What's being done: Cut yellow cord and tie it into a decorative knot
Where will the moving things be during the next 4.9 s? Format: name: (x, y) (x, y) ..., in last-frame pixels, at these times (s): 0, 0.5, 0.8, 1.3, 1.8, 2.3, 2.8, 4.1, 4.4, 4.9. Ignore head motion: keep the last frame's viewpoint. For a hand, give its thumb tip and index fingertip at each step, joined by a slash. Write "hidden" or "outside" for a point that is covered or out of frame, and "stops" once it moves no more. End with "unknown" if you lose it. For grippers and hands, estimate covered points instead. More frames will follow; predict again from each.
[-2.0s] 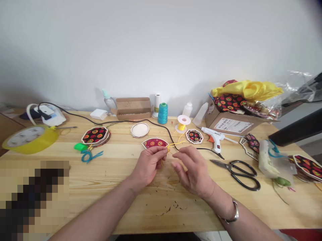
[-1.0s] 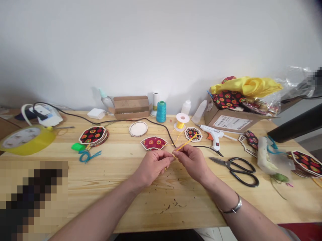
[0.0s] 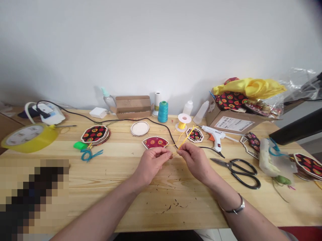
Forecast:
left hand: (172, 152)/(173, 154) (176, 163)/(178, 163) (177, 163)/(178, 165) (178, 162)/(177, 151) (174, 157)/(176, 159) (175, 158)/(176, 159) (172, 154)/(172, 157) (173, 152)/(173, 156) (174, 155)/(176, 157) (176, 155)/(175, 159)
right hand: (179, 150)/(180, 156) (179, 149)/(180, 156) (176, 150)/(180, 155) (176, 154)/(177, 159) (175, 154)/(176, 159) (174, 154)/(178, 158) (177, 150)/(175, 156) (176, 150)/(174, 155) (174, 152)/(178, 156) (176, 150)/(180, 155)

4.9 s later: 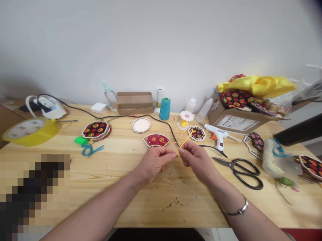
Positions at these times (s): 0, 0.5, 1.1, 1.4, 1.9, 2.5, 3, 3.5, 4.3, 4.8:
left hand: (177, 153)/(176, 157) (177, 153)/(176, 157) (174, 150)/(174, 152) (175, 158)/(180, 159) (175, 160)/(182, 163) (176, 158)/(178, 151) (174, 158)/(180, 152) (175, 156)/(179, 156) (167, 149)/(170, 141) (178, 159)/(181, 157)
right hand: (178, 148)/(182, 153) (177, 152)/(181, 156) (182, 148)/(183, 152) (181, 147)/(183, 152) (177, 150)/(181, 154) (177, 154)/(178, 158) stops

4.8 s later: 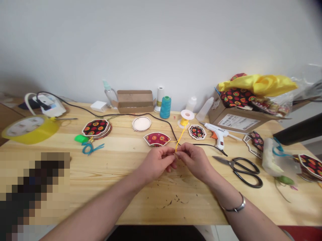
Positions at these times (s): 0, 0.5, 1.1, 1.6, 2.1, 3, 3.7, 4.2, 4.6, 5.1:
yellow cord: (176, 150) (178, 150) (178, 151) (176, 150) (173, 145) (173, 144) (178, 149) (177, 150) stops
left hand: (179, 157)/(182, 155) (176, 154)/(178, 156) (178, 156)/(180, 157) (175, 151)/(175, 154) (173, 146)/(173, 147) (174, 146)/(174, 149) (177, 152)/(177, 156) stops
right hand: (178, 153)/(177, 155) (176, 151)/(179, 153) (178, 153)/(181, 154) (178, 149)/(175, 151) (178, 153)/(177, 157) (180, 147)/(179, 152) (177, 147)/(182, 153) (174, 153)/(175, 149) (176, 152)/(177, 152) (178, 148)/(178, 151)

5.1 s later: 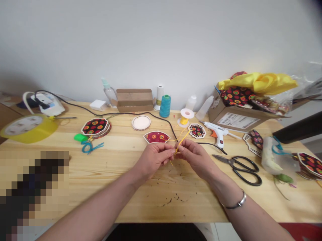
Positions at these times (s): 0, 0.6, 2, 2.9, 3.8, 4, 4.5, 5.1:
left hand: (176, 150)/(176, 154) (176, 150)/(177, 153) (176, 150)/(176, 154) (178, 154)/(180, 157) (175, 154)/(176, 146) (176, 157)/(179, 144) (174, 154)/(178, 154) (178, 156)/(180, 155)
right hand: (177, 147)/(178, 150) (174, 156)/(175, 148) (176, 149)/(179, 153) (177, 147)/(182, 150) (178, 149)/(181, 152) stops

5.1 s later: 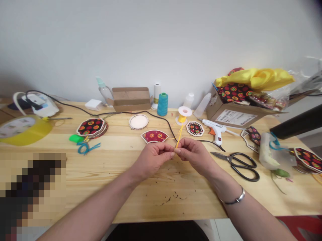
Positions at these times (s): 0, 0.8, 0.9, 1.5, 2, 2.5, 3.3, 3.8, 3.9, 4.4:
yellow cord: (176, 147) (171, 145) (170, 144) (169, 143) (172, 144) (177, 145) stops
left hand: (176, 154)/(177, 154) (171, 146)/(171, 149) (170, 145)/(171, 147) (170, 144)/(170, 145) (173, 146)/(173, 148) (176, 150)/(175, 152) (175, 149)/(173, 153) (172, 146)/(171, 150) (173, 147)/(172, 151) (174, 154)/(179, 156)
right hand: (174, 149)/(178, 152) (177, 147)/(178, 152) (178, 145)/(179, 150) (173, 157)/(171, 160) (175, 142)/(174, 148) (176, 143)/(181, 149) (173, 148)/(178, 151) (177, 145)/(179, 151) stops

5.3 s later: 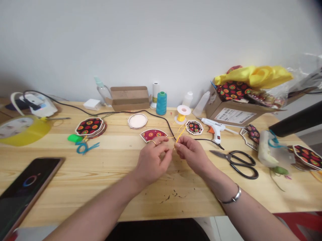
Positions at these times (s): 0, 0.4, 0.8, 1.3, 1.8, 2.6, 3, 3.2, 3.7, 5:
yellow cord: (176, 143) (174, 144) (173, 146) (174, 147) (174, 147) (170, 144) (169, 144) (169, 143) (169, 140) (173, 147)
left hand: (170, 151)/(172, 152) (177, 154)/(180, 143) (173, 150)/(175, 151) (174, 152)/(174, 153) (174, 152)/(174, 154) (171, 146)/(170, 148) (171, 145)/(170, 146) (171, 144)/(171, 146) (170, 143)/(169, 144) (174, 148)/(172, 152)
right hand: (174, 144)/(178, 148) (176, 145)/(176, 150) (174, 147)/(175, 150) (173, 147)/(177, 150) (172, 148)/(177, 151) (176, 144)/(180, 150) (170, 155)/(170, 158) (171, 156)/(170, 160) (175, 149)/(174, 152) (171, 149)/(173, 149)

